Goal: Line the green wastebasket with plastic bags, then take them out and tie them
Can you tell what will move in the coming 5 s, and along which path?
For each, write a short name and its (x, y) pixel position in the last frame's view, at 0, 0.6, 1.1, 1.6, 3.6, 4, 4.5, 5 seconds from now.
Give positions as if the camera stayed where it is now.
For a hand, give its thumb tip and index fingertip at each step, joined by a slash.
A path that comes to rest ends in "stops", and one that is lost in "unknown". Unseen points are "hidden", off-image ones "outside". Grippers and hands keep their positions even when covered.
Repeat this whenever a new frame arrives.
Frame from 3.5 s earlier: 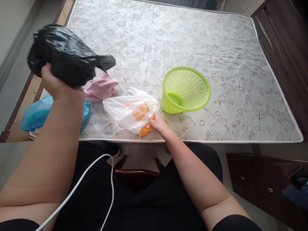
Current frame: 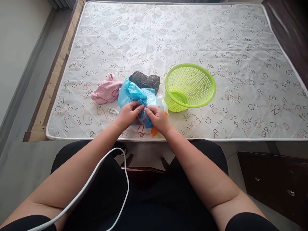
blue bag with red drawstring: (137, 100) (141, 105) (143, 104) (143, 105) (145, 98) (147, 109) (149, 119) (105, 96)
stuffed white plastic bag: hidden hidden hidden hidden (141, 106) (147, 111) (151, 114) (142, 102)
left hand: (145, 106)/(141, 111) (140, 111)/(138, 113) (143, 105)/(139, 107) (145, 106)/(141, 106) (117, 85)/(121, 82) (133, 102)/(135, 99) (134, 111)/(131, 113) (69, 85)/(70, 84)
right hand: (144, 109)/(148, 114) (157, 97)/(158, 103) (161, 96)/(160, 102) (150, 106)/(152, 105) (169, 102)/(168, 92) unknown

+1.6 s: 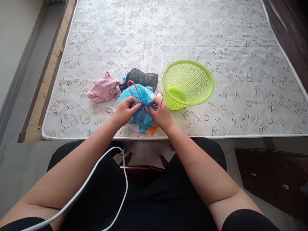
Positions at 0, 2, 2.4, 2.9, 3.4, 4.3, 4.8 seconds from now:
blue bag with red drawstring: (140, 104) (141, 96) (145, 108) (147, 117) (101, 95) (101, 105) (101, 110)
stuffed white plastic bag: hidden (138, 105) (144, 109) (149, 112) (139, 100) (142, 93) (144, 90)
left hand: (142, 105)/(138, 105) (113, 83)/(117, 80) (130, 101)/(132, 98) (132, 110)/(129, 112) (63, 84)/(64, 83) unknown
right hand: (147, 105)/(150, 103) (166, 100)/(165, 90) unknown

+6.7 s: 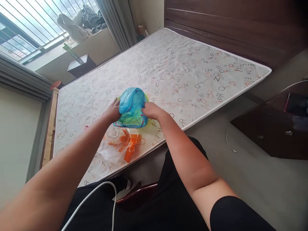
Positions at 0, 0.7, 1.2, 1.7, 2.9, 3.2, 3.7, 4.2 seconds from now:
blue bag with red drawstring: (132, 108) (126, 109) (130, 115) (140, 119) (138, 115) (139, 125) (138, 133) (143, 132)
green wastebasket: (133, 110) (133, 110) (133, 110) (133, 110) (141, 116) (139, 125) (138, 134) (142, 134)
left hand: (128, 114)/(129, 109) (109, 114)/(107, 113) (121, 120)/(119, 117) (130, 130)/(132, 126) (128, 123)/(122, 113) (127, 120)/(123, 108) (130, 117)/(128, 104) (132, 119)/(130, 108)
right hand: (142, 108)/(141, 109) (151, 103)/(153, 99) (149, 110)/(150, 105) (154, 101)/(155, 93) (158, 113)/(153, 98) (152, 114)/(149, 106) (141, 110)/(144, 111) (151, 105)/(151, 107)

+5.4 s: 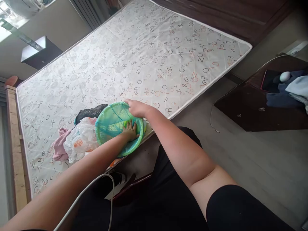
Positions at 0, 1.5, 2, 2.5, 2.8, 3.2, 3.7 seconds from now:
blue bag with red drawstring: (118, 125) (101, 122) stops
stuffed white plastic bag: (82, 139) (59, 156) (63, 154) (55, 153) (48, 132) (84, 132) (111, 131)
green wastebasket: (120, 128) (101, 122) (108, 121) (102, 123) (102, 125) stops
left hand: (139, 135)/(135, 123) (62, 162)/(61, 161) (70, 152)/(47, 151) (45, 158)/(43, 159) (48, 148)/(34, 147) unknown
right hand: (130, 110)/(122, 103) (118, 108)/(120, 99) (125, 107)/(125, 99) (123, 108)/(122, 100) (120, 110)/(119, 101) (119, 117)/(118, 107) (119, 116)/(117, 105)

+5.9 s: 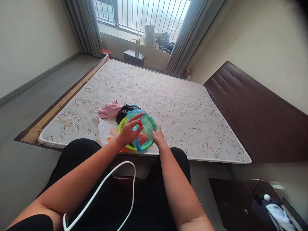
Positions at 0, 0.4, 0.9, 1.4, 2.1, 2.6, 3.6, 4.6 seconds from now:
blue bag with red drawstring: (143, 128) (134, 118) (132, 119) (134, 120) (134, 116) (135, 114) (138, 118) (137, 120)
green wastebasket: (137, 132) (134, 122) stops
left hand: (143, 127)/(142, 127) (120, 111)/(119, 111) (119, 109)/(120, 109) (120, 112)/(122, 111) (121, 93)/(125, 92) (138, 96)/(141, 101) (149, 113)/(151, 110) (143, 105)/(142, 107)
right hand: (153, 129)/(154, 125) (151, 129)/(151, 129) (148, 133)/(151, 127) (155, 127)/(155, 127) (163, 99)/(160, 98) (145, 102)/(146, 86) (150, 101)/(146, 98) (143, 117)/(141, 117)

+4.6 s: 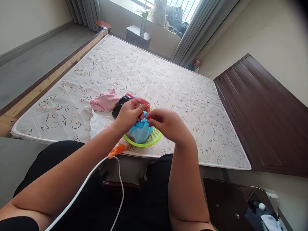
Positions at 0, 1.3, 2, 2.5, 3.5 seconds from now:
left hand: (151, 104)/(148, 106) (150, 109)/(148, 107) (146, 111)/(147, 114) (147, 113)/(147, 114) (127, 104)/(128, 107)
right hand: (150, 121)/(146, 121) (155, 108)/(148, 105) (143, 115)/(141, 114) (142, 117)/(142, 116) (181, 104)/(181, 110)

